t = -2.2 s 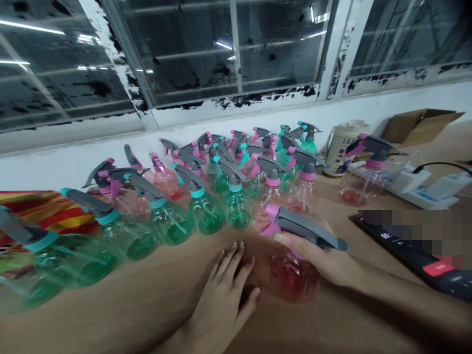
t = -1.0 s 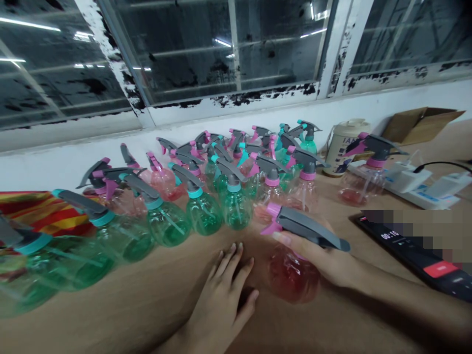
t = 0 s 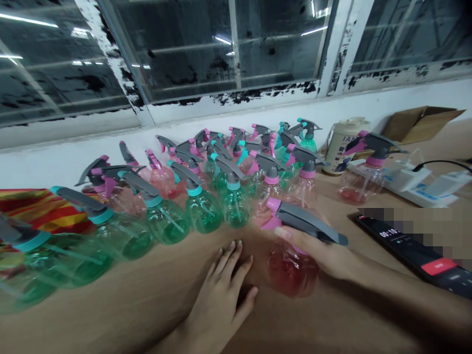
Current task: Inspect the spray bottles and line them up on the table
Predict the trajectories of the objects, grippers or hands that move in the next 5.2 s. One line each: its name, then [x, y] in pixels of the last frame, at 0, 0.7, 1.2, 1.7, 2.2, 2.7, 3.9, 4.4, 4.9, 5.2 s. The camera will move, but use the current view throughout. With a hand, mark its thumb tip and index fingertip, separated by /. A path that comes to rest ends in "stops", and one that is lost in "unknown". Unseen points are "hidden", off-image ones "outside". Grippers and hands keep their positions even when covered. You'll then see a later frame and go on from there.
pink spray bottle with grey head: [294, 255] [294, 255] [300, 260] [306, 265] [311, 269] [365, 202] [339, 180] stops
pink spray bottle with grey head: [364, 175] [364, 175] [364, 175] [364, 175] [364, 175] hidden [369, 173] [360, 174] [438, 217] [352, 279]

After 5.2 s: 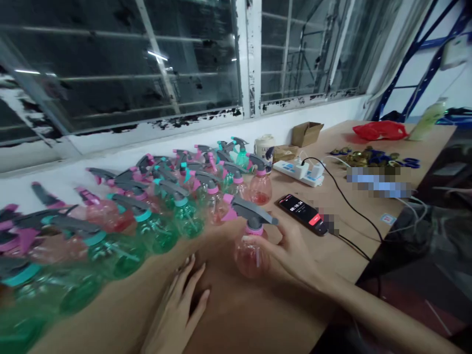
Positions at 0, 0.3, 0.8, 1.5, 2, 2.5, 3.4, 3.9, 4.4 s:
pink spray bottle with grey head: [253, 246] [241, 261] [236, 253] [254, 252] [254, 253] [251, 254] [246, 248] [242, 251] [243, 255]
left hand: [201, 290]/[203, 264] [200, 301]/[201, 277] [201, 299]/[201, 274] [224, 284]/[222, 262] stops
right hand: [249, 240]/[253, 229] [242, 250]/[247, 229] [231, 244]/[229, 221] [251, 246]/[245, 237] [247, 245]/[244, 236] [247, 248]/[243, 233] [245, 242]/[241, 232] [242, 244]/[239, 235] [240, 247]/[244, 240]

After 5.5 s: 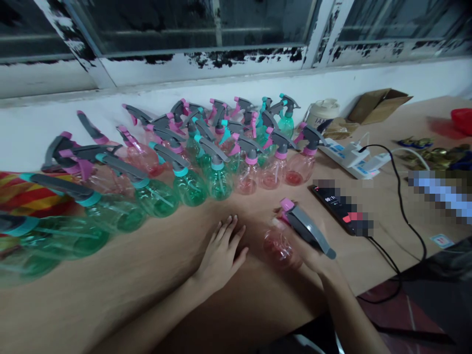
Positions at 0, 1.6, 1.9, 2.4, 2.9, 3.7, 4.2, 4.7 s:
pink spray bottle with grey head: [285, 240] [283, 240] [283, 242] [341, 192] [331, 151] [325, 162] stops
right hand: [279, 226]/[277, 224] [268, 241]/[275, 213] [276, 239]/[287, 222] [346, 183]/[343, 175] [336, 139]/[333, 135] unknown

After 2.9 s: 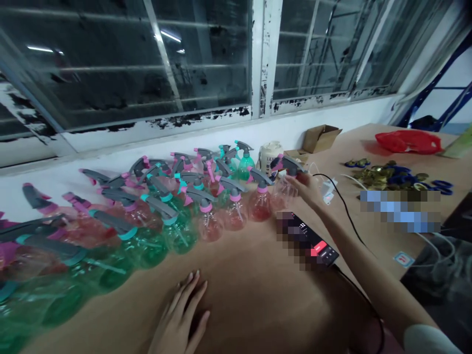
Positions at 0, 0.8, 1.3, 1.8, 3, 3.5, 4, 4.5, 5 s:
pink spray bottle with grey head: [285, 188] [279, 201] stops
green spray bottle with grey head: hidden outside outside outside [200, 339] [185, 327] [175, 312] [174, 309] [179, 308]
left hand: [199, 311]/[206, 282] outside/[134, 329] outside outside outside/[184, 301] [180, 344]/[177, 302] [178, 342]/[176, 304] [177, 338]/[176, 304] unknown

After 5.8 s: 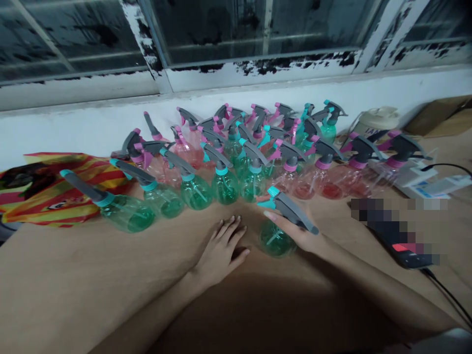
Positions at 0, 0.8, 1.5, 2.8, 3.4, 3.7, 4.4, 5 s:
green spray bottle with grey head: [280, 229] [281, 231] [281, 231] [281, 231] [282, 232] [281, 232] [282, 233] [251, 256]
right hand: [267, 216]/[261, 201] [269, 215]/[272, 218] [268, 218]/[261, 201] [268, 218]/[261, 202] [269, 216]/[268, 215] [268, 219]/[262, 203] [268, 217]/[270, 219] [235, 243]/[230, 219]

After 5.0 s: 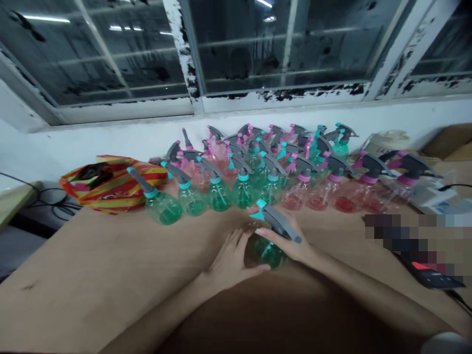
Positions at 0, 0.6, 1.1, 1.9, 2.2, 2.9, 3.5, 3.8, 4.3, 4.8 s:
green spray bottle with grey head: [271, 243] [139, 269] [120, 224] [128, 207] stops
green spray bottle with grey head: [161, 203] [161, 203] [163, 210] [176, 238] [212, 257] [286, 245] [280, 225] stops
left hand: [265, 265]/[256, 229] [152, 277]/[140, 254] [118, 228]/[114, 220] [104, 241]/[94, 229] [192, 298]/[183, 250] [287, 274]/[276, 231] [261, 241]/[260, 222] stops
right hand: [257, 232]/[252, 212] [143, 284]/[137, 236] [148, 212]/[162, 190] [153, 243]/[173, 226] [197, 264]/[214, 247] [277, 232]/[274, 216] [275, 211]/[269, 198] stops

